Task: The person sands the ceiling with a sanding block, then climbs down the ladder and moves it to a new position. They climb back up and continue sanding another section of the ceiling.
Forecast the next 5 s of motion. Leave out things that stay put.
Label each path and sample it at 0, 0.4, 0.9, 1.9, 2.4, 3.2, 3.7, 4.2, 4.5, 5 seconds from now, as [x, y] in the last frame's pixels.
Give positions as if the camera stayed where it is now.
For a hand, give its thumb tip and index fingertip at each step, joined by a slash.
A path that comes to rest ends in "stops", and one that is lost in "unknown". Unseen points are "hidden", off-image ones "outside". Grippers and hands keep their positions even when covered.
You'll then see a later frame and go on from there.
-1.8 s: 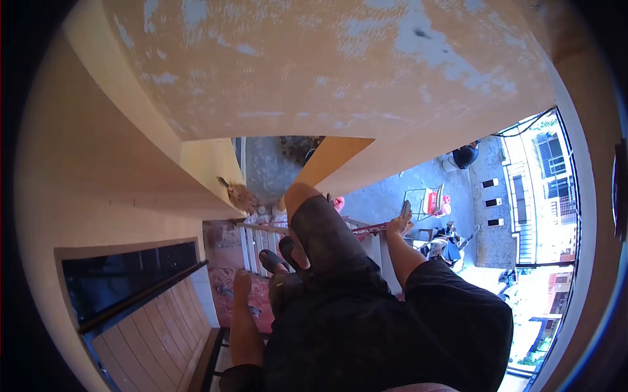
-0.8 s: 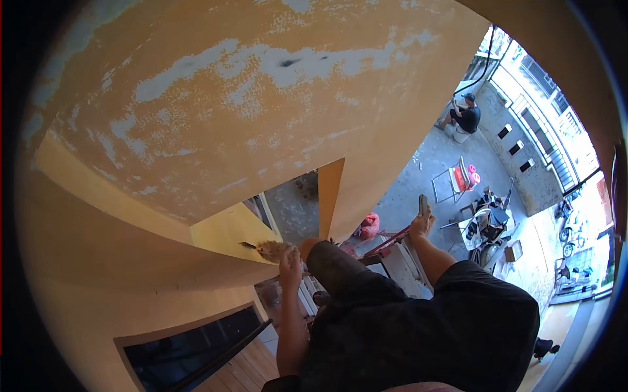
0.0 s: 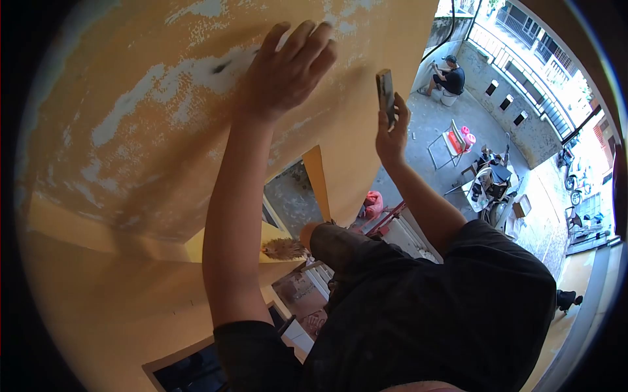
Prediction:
sanding block: [386, 95] [356, 111] [369, 115] [345, 88] [337, 112] [336, 105] [324, 134] [324, 113] [325, 111] [357, 186]
left hand: [317, 53]/[328, 44] [305, 48]/[313, 36] [302, 49]/[312, 31] [307, 52]/[316, 27] [306, 50]/[316, 21] [303, 49]/[321, 17] [309, 51]/[322, 16] [312, 51]/[319, 18] [312, 50]/[318, 17] [318, 53]/[324, 18]
right hand: [382, 115]/[395, 99] [350, 128]/[364, 109] [362, 130]/[379, 110] [334, 117]/[351, 112] [328, 125]/[341, 110] [324, 126]/[339, 108] [318, 143]/[330, 124] [316, 137]/[329, 118] [318, 136]/[329, 118] [360, 199]/[363, 178]

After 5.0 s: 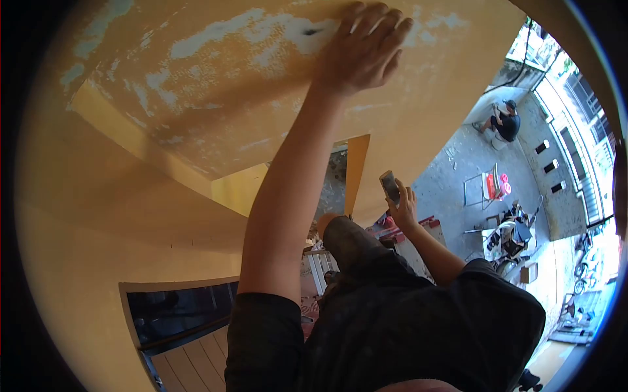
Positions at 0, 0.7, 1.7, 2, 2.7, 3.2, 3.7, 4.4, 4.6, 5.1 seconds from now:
sanding block: [391, 186] [398, 203] [398, 207] [399, 205] [384, 132] [379, 134] [386, 112] [386, 123] [387, 112] [374, 129]
left hand: [399, 50]/[412, 22] [356, 99]/[365, 82] [324, 96]/[328, 76] [313, 81]/[322, 66] [356, 50]/[363, 36] [348, 49]/[360, 36] [352, 46]/[359, 36] [360, 51]/[358, 36] stops
right hand: [389, 199]/[398, 181] [398, 215]/[405, 199] [397, 216]/[405, 202] [397, 215]/[408, 201] [374, 146]/[394, 130] [370, 141]/[389, 130] [373, 127]/[394, 115] [375, 134]/[394, 124] [374, 124]/[395, 112] [365, 136]/[383, 123]

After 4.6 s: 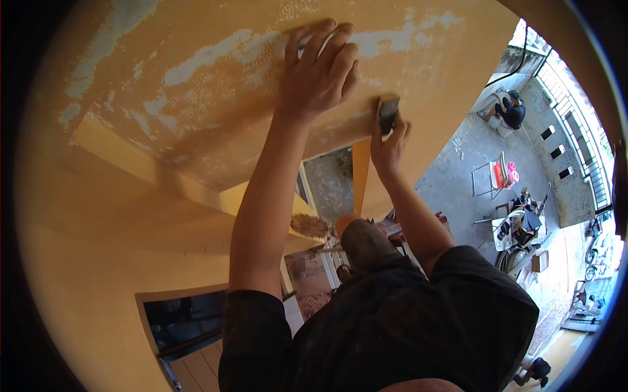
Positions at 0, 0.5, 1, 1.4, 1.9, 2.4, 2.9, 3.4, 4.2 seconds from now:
sanding block: [388, 115] [375, 133] [382, 126] [387, 136] [407, 106] [404, 120] [409, 108] [408, 115] [400, 163]
right hand: [376, 128]/[396, 115] [367, 140]/[385, 126] [368, 139]/[386, 127] [378, 142]/[395, 129] [391, 123]/[410, 110] [396, 128]/[412, 114] [398, 123]/[416, 110] [398, 122]/[416, 110] [395, 174]/[407, 157]

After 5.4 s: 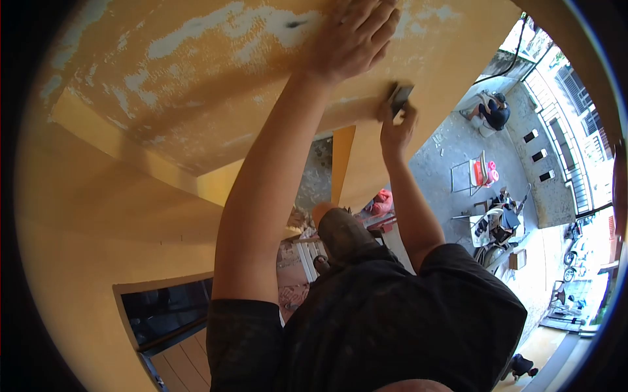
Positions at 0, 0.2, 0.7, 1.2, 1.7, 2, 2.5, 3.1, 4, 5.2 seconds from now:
sanding block: [399, 99] [391, 112] [395, 98] [399, 99] [395, 109] [397, 106] [398, 105] [398, 100] [401, 88] [407, 88]

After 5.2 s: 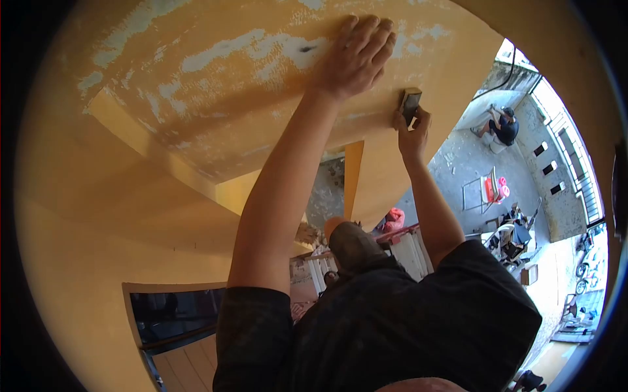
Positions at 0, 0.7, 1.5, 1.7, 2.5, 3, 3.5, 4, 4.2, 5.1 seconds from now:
sanding block: [410, 105] [405, 126] [391, 164] [391, 187] [392, 213] [392, 214] [392, 214] [391, 212] [392, 198] [372, 146]
left hand: [382, 61]/[393, 38] [382, 58]/[393, 38] [382, 59]/[392, 40] [384, 60]/[393, 41] [382, 63]/[388, 36] [372, 91]/[388, 71] [360, 94]/[371, 70] [356, 149]/[356, 123] stops
right hand: [396, 119]/[414, 112] [396, 130]/[412, 123] [386, 171]/[399, 164] [387, 195]/[399, 185] [389, 223]/[398, 211] [389, 222]/[398, 210] [389, 222]/[398, 210] [390, 221]/[398, 209] [386, 204]/[398, 196] [363, 148]/[379, 142]

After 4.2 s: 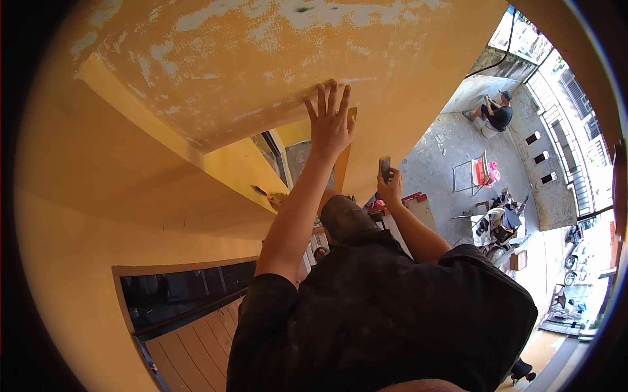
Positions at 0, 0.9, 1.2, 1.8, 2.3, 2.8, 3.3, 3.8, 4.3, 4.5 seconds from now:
sanding block: [385, 170] [365, 114] [364, 113] [362, 113] [372, 90] [376, 100] [385, 86] [390, 92] [392, 86] [396, 83]
right hand: [378, 176]/[390, 167] [356, 116]/[372, 110] [356, 116]/[371, 109] [354, 116]/[369, 109] [361, 101]/[378, 96] [366, 103]/[382, 98] [375, 99]/[391, 92] [379, 99]/[395, 92] [381, 96]/[398, 91] [383, 95]/[400, 88]

